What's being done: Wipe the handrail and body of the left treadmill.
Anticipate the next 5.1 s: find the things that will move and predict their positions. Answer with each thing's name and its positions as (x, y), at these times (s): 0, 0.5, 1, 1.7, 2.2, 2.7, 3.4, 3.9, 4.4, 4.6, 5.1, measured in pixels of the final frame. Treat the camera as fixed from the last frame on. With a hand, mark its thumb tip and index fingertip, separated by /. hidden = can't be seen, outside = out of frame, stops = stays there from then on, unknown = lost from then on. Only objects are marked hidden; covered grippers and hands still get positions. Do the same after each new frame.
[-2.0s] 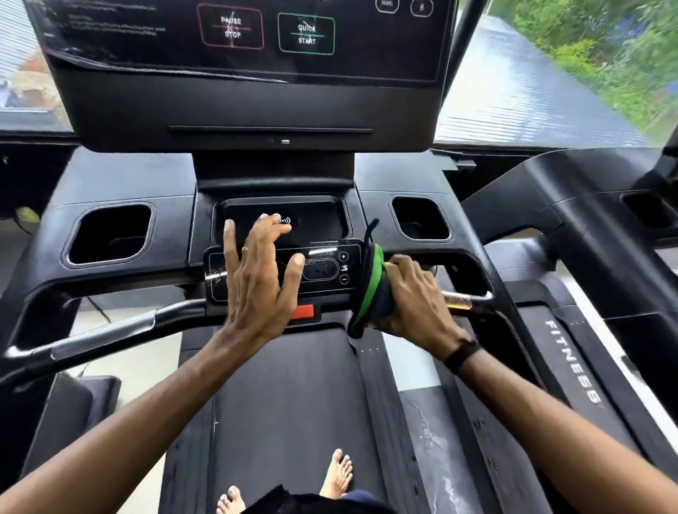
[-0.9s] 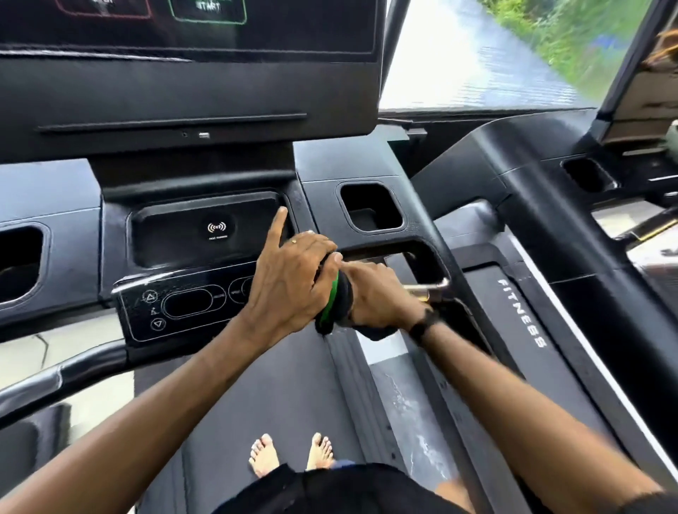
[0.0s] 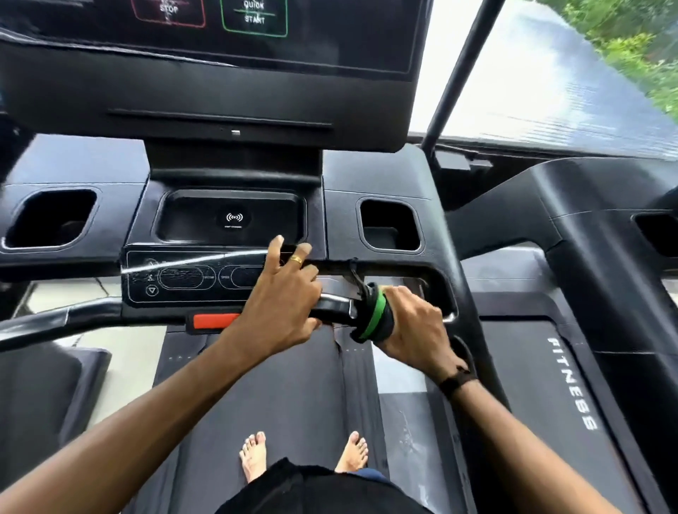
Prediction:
green and dark gray cleaning cloth: (376, 314) (404, 324) (423, 321) (240, 206) (122, 216) (217, 195) (156, 195) (196, 204) (299, 217) (323, 205) (338, 202)
left hand: (315, 326)/(302, 299) (320, 326)/(308, 303) (332, 322)/(322, 280) (23, 244)/(5, 205) (62, 205)/(46, 181) (131, 177)/(123, 159) (64, 190)/(70, 182) (96, 199)/(104, 191) (185, 195)/(200, 187) (228, 204)/(238, 189) (317, 197)/(300, 182)
right hand: (371, 338)/(375, 304) (400, 344)/(399, 308) (407, 323)/(412, 294) (217, 238)/(221, 196) (101, 261)/(83, 223) (201, 212)/(192, 173) (136, 225)/(129, 186) (196, 236)/(182, 200) (278, 242)/(297, 206) (290, 202)/(327, 179) (313, 203)/(325, 180)

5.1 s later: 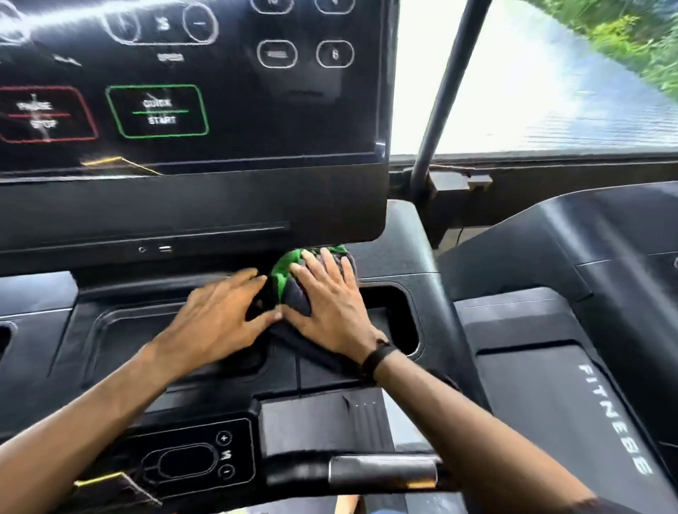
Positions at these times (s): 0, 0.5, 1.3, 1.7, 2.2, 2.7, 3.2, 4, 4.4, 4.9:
green and dark gray cleaning cloth: (312, 299) (371, 229) (383, 250) (429, 238) (414, 275) (440, 334) (447, 315) (344, 356) (391, 359) (376, 378)
left hand: (279, 312)/(264, 280) (329, 350)/(273, 314) (327, 375)/(290, 311) (324, 373)/(291, 316) (329, 375)/(292, 322) (325, 376)/(286, 326) (327, 380)/(284, 323) (282, 391)/(282, 319) (281, 389)/(276, 321) (284, 388)/(275, 334)
right hand: (279, 309)/(294, 271) (344, 225)/(354, 201) (355, 242)/(380, 216) (415, 225)/(421, 235) (387, 283)/(415, 245) (421, 315)/(459, 309) (439, 292)/(454, 299) (332, 403)/(347, 330) (434, 394)/(384, 342) (347, 405)/(364, 351)

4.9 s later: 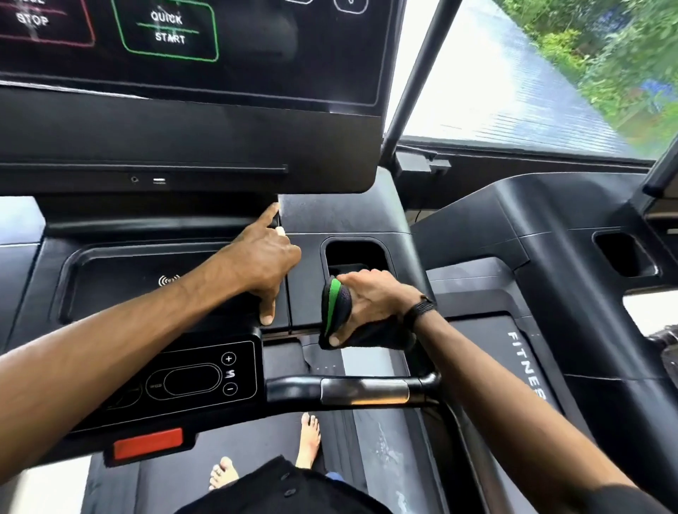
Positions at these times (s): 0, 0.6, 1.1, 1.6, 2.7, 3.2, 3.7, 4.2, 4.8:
green and dark gray cleaning cloth: (358, 318) (327, 294) (321, 272) (410, 333) (432, 349) (457, 372) (451, 358) (427, 374) (440, 396)
left hand: (276, 323)/(269, 274) (272, 324)/(274, 242) (272, 323)/(286, 240) (337, 323)/(384, 250) (430, 306)/(424, 271) (434, 308)/(429, 274) (436, 315)/(429, 282) (434, 311)/(428, 276) (428, 303)/(415, 267)
right hand: (332, 341)/(346, 296) (287, 319)/(303, 269) (297, 265)/(305, 231) (424, 349)/(413, 314) (428, 326)/(437, 324) (445, 342)/(439, 355) (448, 328)/(442, 343) (429, 338)/(450, 331) (412, 436)/(430, 351)

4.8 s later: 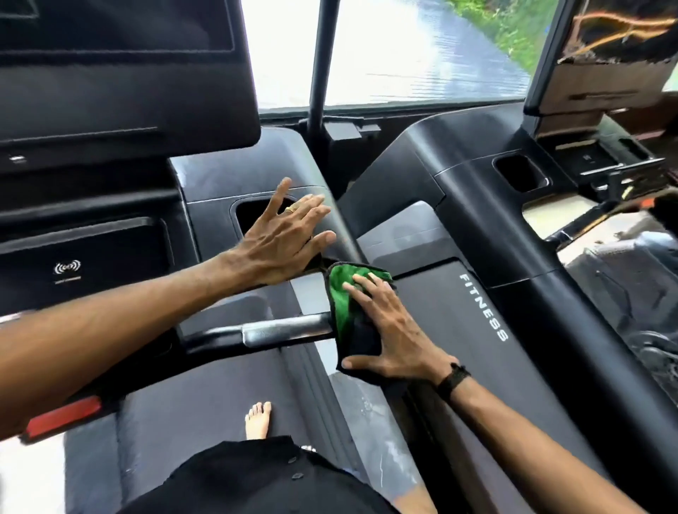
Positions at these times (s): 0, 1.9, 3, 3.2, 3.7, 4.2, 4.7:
green and dark gray cleaning cloth: (360, 318) outside (273, 338) (365, 327) (383, 361) (420, 355) (415, 382)
left hand: (328, 234)/(318, 208) outside (255, 394)/(247, 340) (301, 388)/(294, 334) (374, 371)/(370, 331) (426, 318)/(414, 292) (440, 306)/(429, 288)
right hand: (340, 358)/(347, 282) outside (284, 375)/(273, 319) (361, 385)/(361, 321) (354, 354)/(398, 322) (413, 328)/(402, 333) (399, 343)/(407, 335)

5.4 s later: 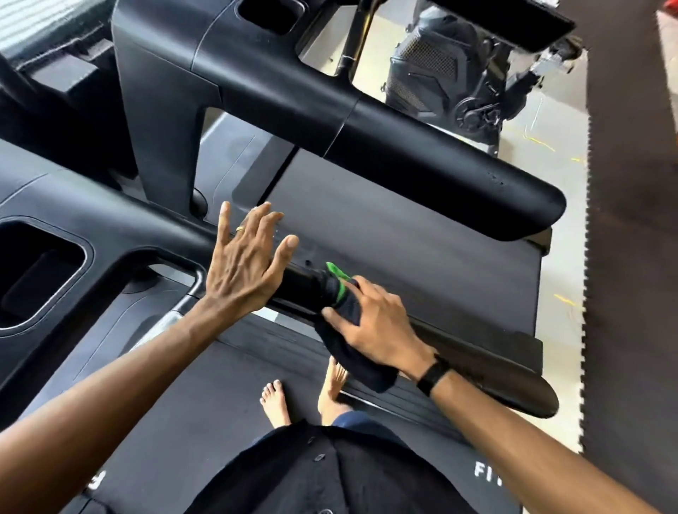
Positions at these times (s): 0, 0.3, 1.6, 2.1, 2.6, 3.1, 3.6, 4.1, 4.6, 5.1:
green and dark gray cleaning cloth: (350, 326) (341, 288) (474, 368) (473, 352) (517, 391) (393, 350) (461, 368) (526, 426) (516, 414) (564, 446)
left hand: (292, 235)/(278, 216) (311, 241)/(296, 221) (359, 283)/(357, 264) (431, 312)/(407, 286) (404, 298)/(379, 283) (400, 298)/(379, 290) (493, 384)/(460, 352) (552, 474)/(504, 440) (541, 440)/(476, 417) (578, 458)/(546, 441)
right hand: (318, 308)/(328, 280) (309, 267)/(319, 278) (449, 336)/(462, 342) (455, 326)/(474, 331) (513, 364)/(524, 373) (379, 333)/(391, 315) (470, 408)/(447, 371) (531, 469)/(494, 402) (504, 431)/(483, 354) (568, 469)/(542, 421)

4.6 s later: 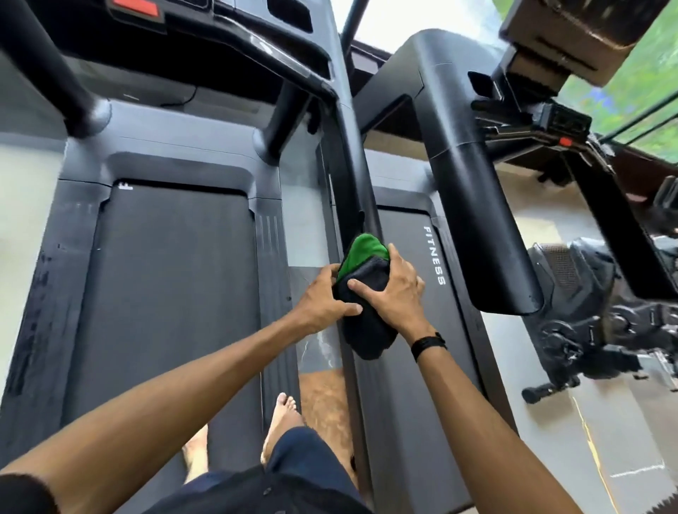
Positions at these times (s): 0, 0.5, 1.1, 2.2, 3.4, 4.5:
green and dark gray cleaning cloth: (366, 294) (372, 304) (372, 294) (365, 288) (353, 188) (336, 128)
left hand: (361, 312)/(345, 269) (371, 313)/(365, 297) (345, 296)/(311, 292) (365, 282)/(359, 275) (295, 205)/(292, 220) (341, 117)/(325, 117)
right hand: (350, 282)/(390, 248) (360, 299)/(377, 287) (367, 280)/(382, 279) (358, 201)/(376, 184) (357, 138)/(361, 139) (350, 129)/(359, 129)

